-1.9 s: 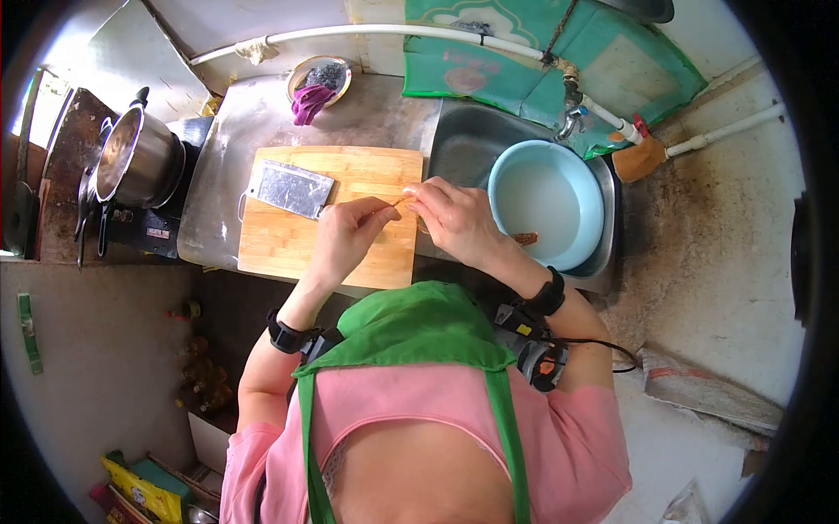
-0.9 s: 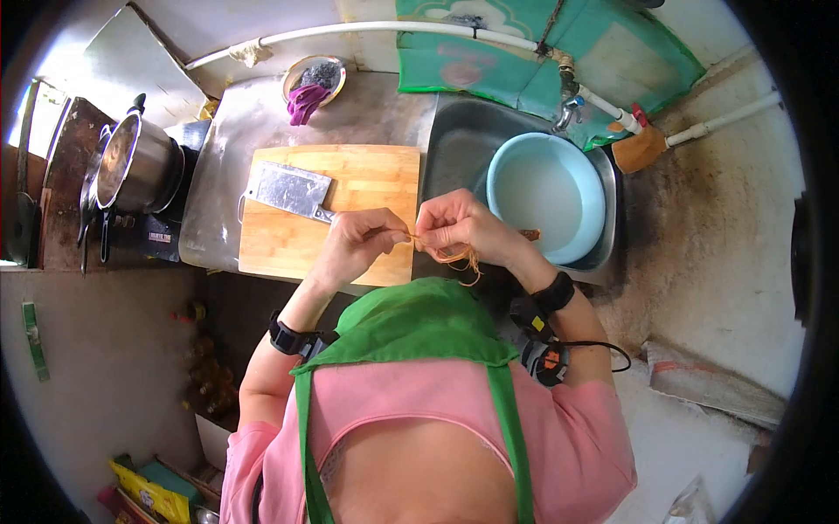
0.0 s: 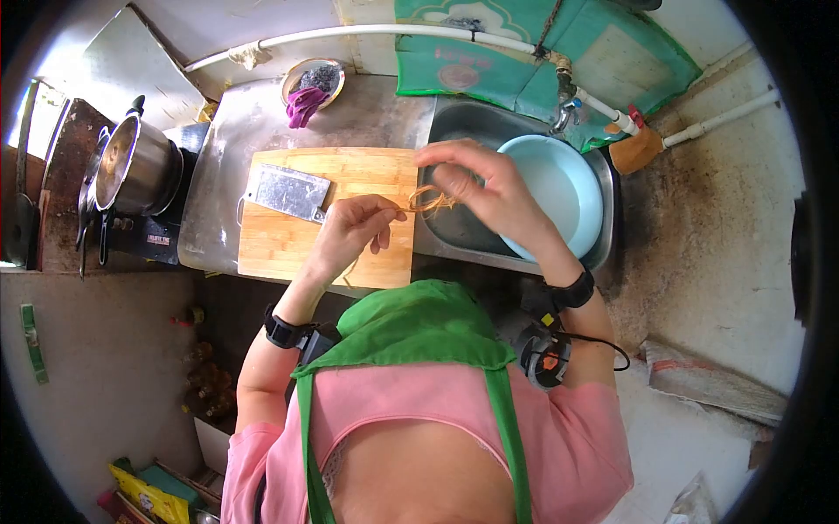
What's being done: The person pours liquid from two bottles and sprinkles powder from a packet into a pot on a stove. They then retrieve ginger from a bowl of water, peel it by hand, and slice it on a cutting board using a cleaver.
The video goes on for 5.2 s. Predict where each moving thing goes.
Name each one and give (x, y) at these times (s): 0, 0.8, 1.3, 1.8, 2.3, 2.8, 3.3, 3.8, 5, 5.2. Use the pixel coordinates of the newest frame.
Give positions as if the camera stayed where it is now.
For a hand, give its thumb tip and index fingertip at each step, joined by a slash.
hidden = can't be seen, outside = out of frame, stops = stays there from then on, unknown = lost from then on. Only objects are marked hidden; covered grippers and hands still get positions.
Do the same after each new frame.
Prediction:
thin stringy tan root: (417, 204) (403, 206) (404, 194) (403, 198) (399, 196) (413, 194) (407, 200) (393, 186) (305, 226) (310, 223)
left hand: (392, 212)/(400, 223) (384, 199)/(395, 210) (397, 209)/(399, 211) (393, 195)/(396, 212) (395, 199)/(399, 221) (387, 193)/(398, 205) (391, 202)/(393, 213) (386, 188)/(394, 202) (306, 237)/(313, 252) (308, 238)/(310, 248)
right hand: (431, 180)/(424, 169) (423, 219)/(414, 205) (406, 202)/(409, 201) (419, 210)/(418, 200) (403, 206)/(408, 201) (434, 195)/(423, 172) (423, 209)/(428, 207) (409, 196)/(399, 178) (332, 247)/(318, 237) (340, 238)/(325, 228)

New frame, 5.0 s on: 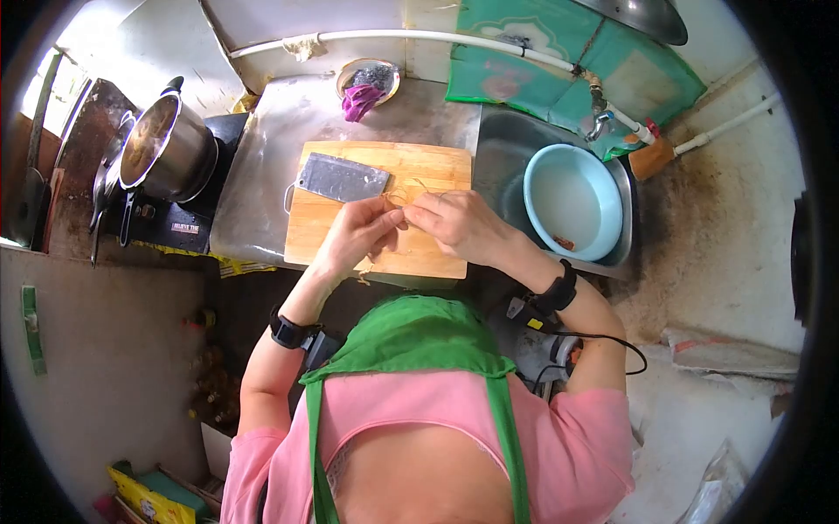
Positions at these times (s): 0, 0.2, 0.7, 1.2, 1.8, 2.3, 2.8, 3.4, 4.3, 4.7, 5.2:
thin stringy tan root: (400, 200) (402, 199) (414, 176) (327, 101) (213, 151) (169, 174) (129, 120) hidden hidden hidden hidden
brown ginger-like root chunk: (564, 244) (564, 244) (564, 244) (564, 244) (564, 244) hidden hidden hidden (560, 227) (597, 178) (501, 164)
left hand: (401, 211)/(402, 227) (398, 214)/(396, 225) (415, 186)/(419, 201) (309, 91)/(327, 103) (220, 144)/(225, 149) (164, 180)/(175, 186) (126, 125)/(126, 121) (130, 92)/(133, 88) (558, 205)/(550, 206) (565, 176)/(557, 184) (506, 181)/(503, 148)
right hand: (426, 222)/(414, 211) (433, 214)/(420, 204) (438, 176)/(428, 167) (403, 191)/(402, 181) (243, 187)/(254, 187) (168, 168)/(173, 164) (132, 121)/(126, 107) (386, 130)/(388, 117) (562, 232)/(560, 230) (607, 181)/(601, 176) (510, 166)/(506, 147)

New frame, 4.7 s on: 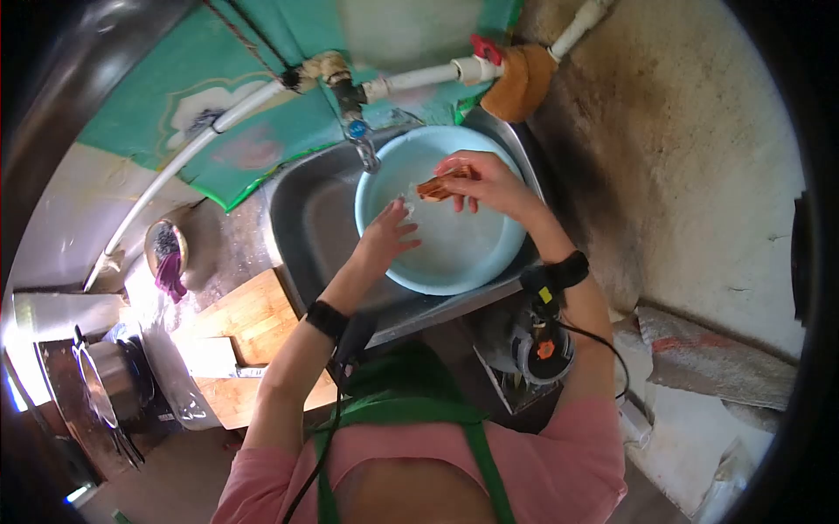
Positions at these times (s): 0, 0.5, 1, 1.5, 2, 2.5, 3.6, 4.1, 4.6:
brown ginger-like root chunk: (439, 186) (281, 300) (160, 398) (239, 356) (247, 347) (248, 348) (248, 348) (245, 347) (235, 351)
steel cleaver: (210, 356) (210, 356) (210, 356) (194, 326) (169, 339) (187, 341) (188, 339) (185, 343) (174, 345)
left hand: (398, 205)/(405, 205) (293, 322)/(266, 288) (159, 411)/(152, 400) (237, 367)/(226, 363) (242, 362)/(233, 361) (242, 365)/(233, 363) (240, 364)/(231, 360) (239, 362)/(232, 362) (228, 367)/(221, 364)
right hand: (449, 193)/(440, 184) (276, 321)/(253, 311) (246, 375)/(221, 363) (231, 385)/(240, 377) (207, 399)/(209, 393) (217, 386)/(220, 379) (217, 383)/(221, 378) (212, 387)/(216, 381) (208, 394)/(214, 389)

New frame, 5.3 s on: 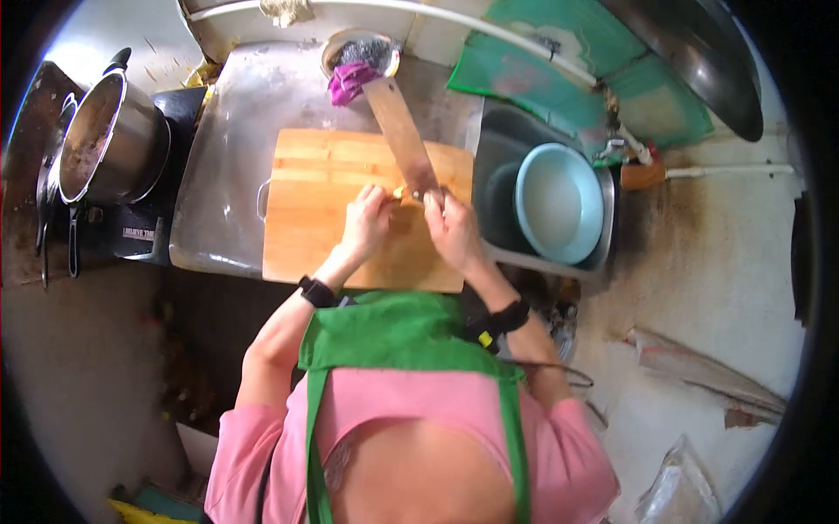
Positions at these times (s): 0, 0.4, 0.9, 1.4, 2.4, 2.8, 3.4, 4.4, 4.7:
brown ginger-like root chunk: (400, 194) (406, 199) (394, 201) (398, 196) (412, 209) (415, 210) (413, 205) (425, 172) (431, 206)
steel cleaver: (402, 136) (416, 143) (400, 140) (429, 123) (421, 137) (434, 108) (415, 138) (444, 91) (425, 141)
left hand: (392, 198)/(388, 196) (391, 205)/(387, 207) (389, 210)/(384, 204) (392, 208)/(385, 200) (413, 217)/(408, 232) (413, 217)/(410, 233) (417, 216)/(412, 232) (410, 235)/(400, 247) (411, 233)/(401, 245)
right hand: (427, 199)/(429, 200) (435, 204)/(433, 205) (428, 204)/(430, 206) (447, 188)/(446, 183) (430, 188)/(431, 195) (435, 181)/(434, 181) (429, 191)/(430, 198) (451, 170)/(449, 176) (442, 188)/(446, 195)

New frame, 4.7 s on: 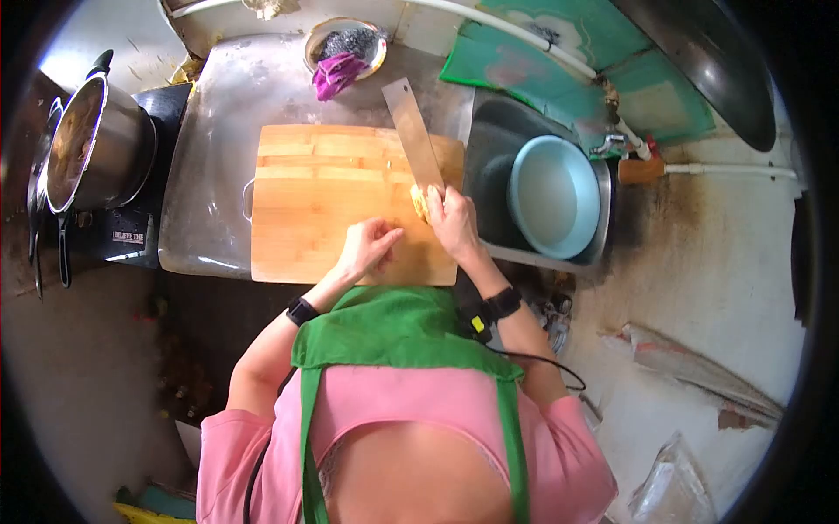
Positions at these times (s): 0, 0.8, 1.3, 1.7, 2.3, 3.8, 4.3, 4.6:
brown ginger-like root chunk: (421, 203) (416, 188) (415, 189) (413, 206) (414, 186) (422, 272) (412, 240) (377, 191)
steel cleaver: (414, 136) (428, 111) (424, 114) (407, 136) (423, 110) (434, 117) (473, 120) (457, 130)
left hand: (401, 231)/(390, 243) (397, 229)/(389, 241) (397, 228)/(388, 241) (398, 228)/(389, 241) (396, 228)/(388, 240) (395, 234)/(392, 236) (416, 256)/(419, 249) (374, 191)/(387, 187)
right hand: (433, 186)/(436, 192) (437, 184)/(437, 187) (435, 183)/(433, 187) (427, 190)/(428, 196) (429, 182)/(432, 190) (434, 173)/(433, 195) (467, 175)/(466, 196) (457, 186)/(458, 207)

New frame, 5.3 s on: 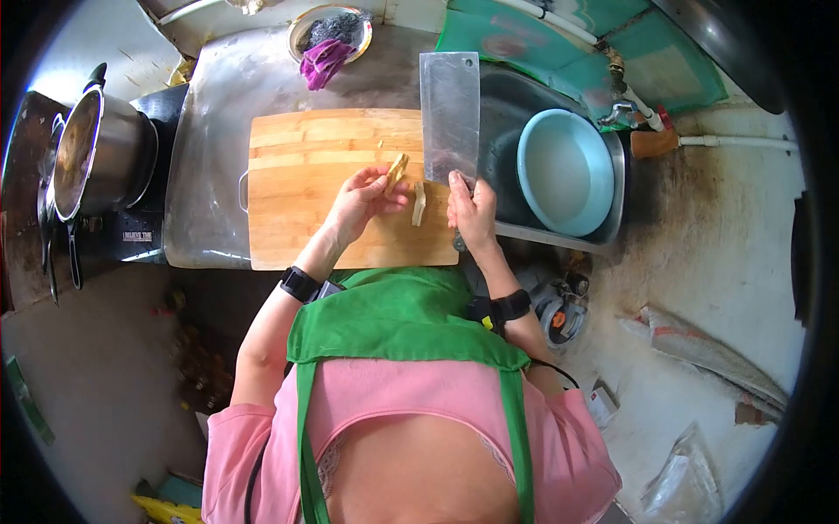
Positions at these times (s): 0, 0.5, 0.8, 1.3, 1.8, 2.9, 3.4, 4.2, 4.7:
brown ginger-like root chunk: (395, 174) (403, 169) (393, 182) (393, 182) (396, 181) (383, 184) (383, 185) (379, 188) (391, 179)
steel cleaver: (450, 117) (462, 112) (468, 125) (460, 123) (463, 118) (397, 118) (398, 118) (402, 117) (422, 120)
pale split root slice: (418, 204) (418, 204) (420, 191) (373, 191) (332, 193) stops
left hand: (382, 174)/(394, 172) (411, 189)/(393, 185) (421, 216)/(412, 192) (354, 191)/(354, 166) (408, 191)/(391, 186) (393, 190)/(383, 205) (398, 195)/(387, 210) (383, 188)/(378, 191) (397, 191)/(384, 181)
right hand: (452, 174)/(450, 191) (456, 167)/(457, 187) (463, 177)/(464, 198) (457, 175)/(459, 198) (453, 176)/(454, 194) (410, 177)/(410, 181) (411, 178)/(410, 180) (413, 175)/(412, 180) (426, 177)/(424, 184)

